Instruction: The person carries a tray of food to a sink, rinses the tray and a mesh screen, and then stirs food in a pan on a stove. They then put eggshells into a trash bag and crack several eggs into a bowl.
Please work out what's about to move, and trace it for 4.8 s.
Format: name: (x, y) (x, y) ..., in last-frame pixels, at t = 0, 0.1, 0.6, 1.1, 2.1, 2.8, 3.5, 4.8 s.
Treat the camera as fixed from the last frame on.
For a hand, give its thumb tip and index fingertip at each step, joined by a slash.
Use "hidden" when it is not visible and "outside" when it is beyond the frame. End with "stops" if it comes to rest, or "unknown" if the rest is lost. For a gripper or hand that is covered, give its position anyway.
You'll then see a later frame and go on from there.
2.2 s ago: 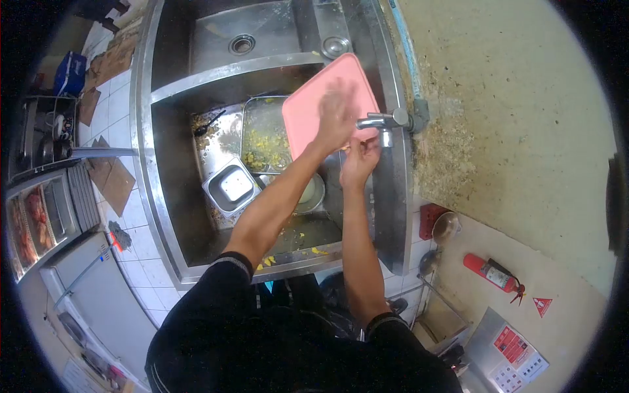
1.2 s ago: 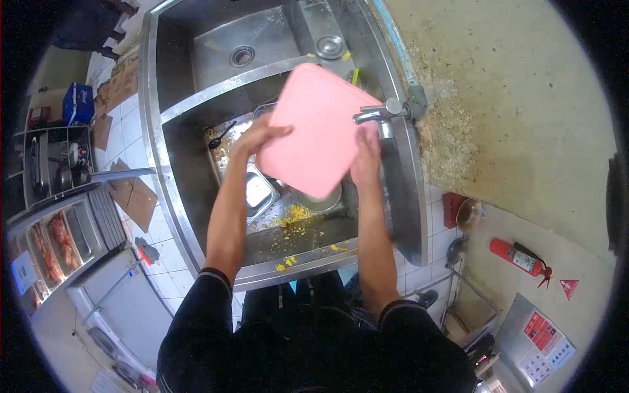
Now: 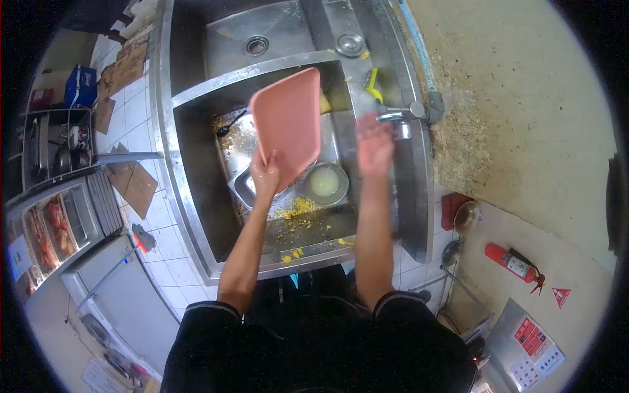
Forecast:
pink plastic tray: (288, 126) (272, 129) (214, 163) (194, 212) (174, 255) (174, 247) (186, 250) (212, 230)
rectangular wire mesh screen: (294, 132) (294, 132) (290, 132) (286, 137) (225, 78) (233, 68) (233, 33) (209, 253)
left hand: (275, 152)/(270, 143) (260, 156)/(255, 147) (212, 200)/(205, 195) (194, 249)/(192, 245) (176, 290)/(175, 286) (177, 283)/(176, 279) (184, 282)/(183, 278) (180, 253)/(201, 228)
right hand: (385, 126)/(380, 115) (399, 122)/(393, 111) (306, 132)/(314, 129) (316, 143)/(316, 125) (244, 92)/(224, 78) (269, 80)/(287, 64) (273, 74)/(268, 61) (284, 295)/(270, 289)

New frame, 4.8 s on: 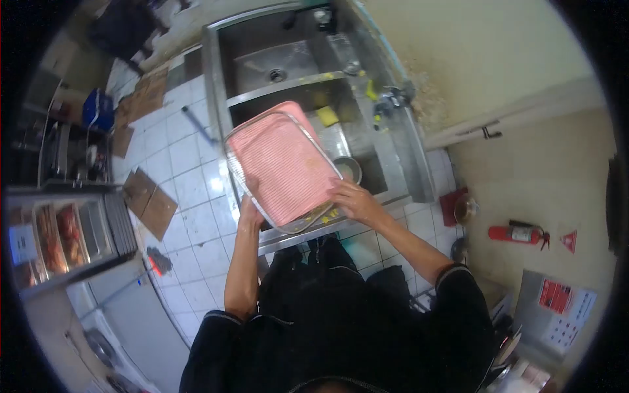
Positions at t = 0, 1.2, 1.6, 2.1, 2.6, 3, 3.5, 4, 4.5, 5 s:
pink plastic tray: (283, 163) (299, 181) (320, 215) (417, 249) (469, 275) (485, 293) (487, 314) (507, 285) (514, 283) (498, 308)
rectangular wire mesh screen: (285, 171) (301, 187) (318, 223) (418, 257) (470, 282) (486, 296) (489, 315) (509, 286) (517, 283) (500, 310)
gray slotted spatula: hidden hidden hidden hidden hidden (491, 321) (491, 321) (491, 321) (490, 321) (483, 339)
left hand: (256, 177)/(269, 169) (275, 189)/(282, 184) (294, 215)/(298, 210) (406, 245)/(399, 234) (470, 269)/(464, 261) (496, 280)/(489, 282) (494, 306)/(493, 302) (512, 278)/(512, 274) (519, 279)/(517, 275) (505, 304)/(503, 300)
right hand: (339, 206)/(330, 198) (386, 162)/(386, 157) (387, 284)/(388, 281) (410, 330)/(409, 329) (457, 326)/(452, 320) (478, 317)/(477, 315) (482, 333)/(481, 336) (505, 323)/(500, 321) (502, 313)/(497, 316) (497, 331)/(493, 337)

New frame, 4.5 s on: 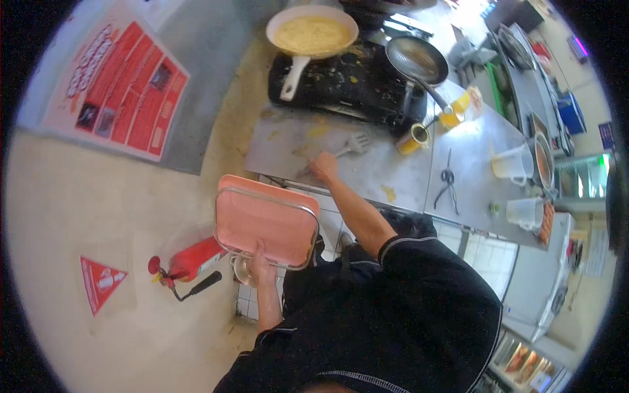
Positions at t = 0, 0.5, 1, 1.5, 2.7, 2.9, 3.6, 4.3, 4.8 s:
pink plastic tray: (266, 219) (312, 172) (343, 149) stops
rectangular wire mesh screen: (266, 227) (315, 173) (349, 147) stops
gray slotted spatula: (337, 154) (416, 209) (408, 206) (362, 55) (315, 2) (333, 1) (349, 37) (320, 32) (329, 14)
left hand: (262, 241)/(256, 237) (304, 187)/(297, 188) (342, 168)/(336, 176) (276, 87)/(285, 95) (297, 69)/(298, 77) stops
right hand: (312, 161)/(320, 156) (406, 237)/(418, 224) (413, 235)/(418, 225) (389, 75)/(387, 62) outside outside (353, 20)/(361, 26) (316, 29)/(317, 35) (337, 13)/(329, 8)

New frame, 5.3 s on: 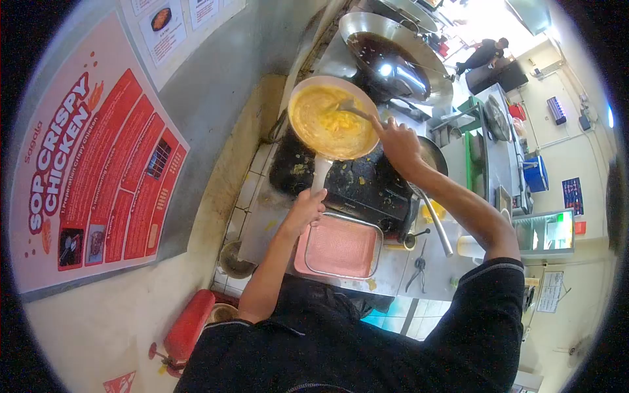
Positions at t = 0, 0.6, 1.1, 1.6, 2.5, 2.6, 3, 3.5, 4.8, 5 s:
gray slotted spatula: (366, 116) (378, 116) (358, 101) (331, 109) (367, 98) (372, 106) (378, 129) (369, 139) (356, 103) (363, 103)
white frying pan with eggs: (334, 118) (333, 117) (329, 110) (332, 113) (332, 117) (331, 118) (332, 123) (321, 125) (331, 123) (332, 123)
right hand: (389, 136)/(373, 116) (381, 134)/(381, 124) (372, 117)/(370, 109) (368, 116)/(357, 108) (397, 104)/(384, 97) (400, 112)/(387, 107) (395, 127)/(403, 130) (387, 130)/(388, 137) (387, 121)/(376, 110) (395, 124)/(381, 107)

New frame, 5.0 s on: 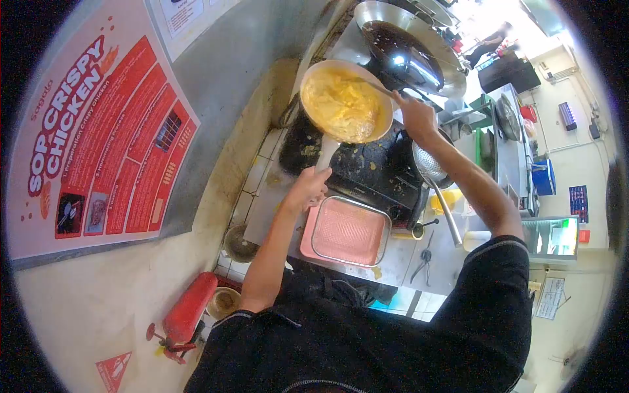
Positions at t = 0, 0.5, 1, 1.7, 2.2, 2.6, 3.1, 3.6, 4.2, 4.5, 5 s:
gray slotted spatula: (376, 87) (370, 85) (347, 83) (385, 76) (394, 101) (386, 122) (365, 131) (361, 104) (376, 91) (394, 92) (388, 124)
right hand: (408, 110)/(394, 93) (390, 103)/(386, 93) (383, 91)/(368, 84) (420, 82)/(405, 73) (408, 107)/(402, 105) (394, 117)/(406, 119) (381, 131)/(386, 130) (365, 111)/(370, 110) (403, 108)/(393, 95) (413, 96)/(412, 95) (403, 122)/(409, 123)

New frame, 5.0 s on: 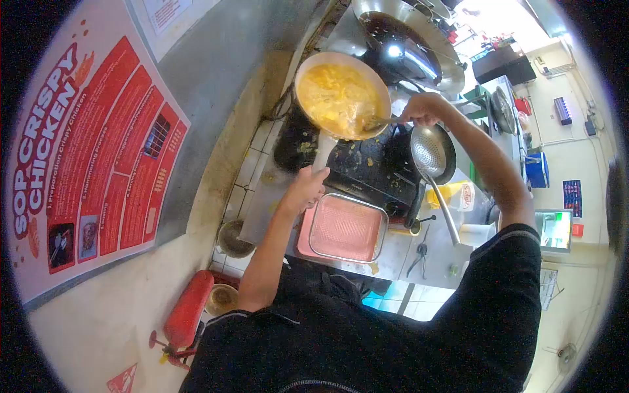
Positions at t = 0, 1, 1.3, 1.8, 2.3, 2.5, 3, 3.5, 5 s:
gray slotted spatula: (387, 122) (364, 92) (371, 78) (361, 60) (392, 89) (394, 102) (378, 121) (337, 105) (376, 122)
right hand: (403, 119)/(409, 121) (384, 105)/(381, 98) (402, 87)/(388, 75) (396, 62)/(382, 56) (412, 92)/(401, 87) (412, 109)/(410, 107) (391, 123)/(400, 116) (353, 98)/(354, 107) (379, 162)/(381, 151)

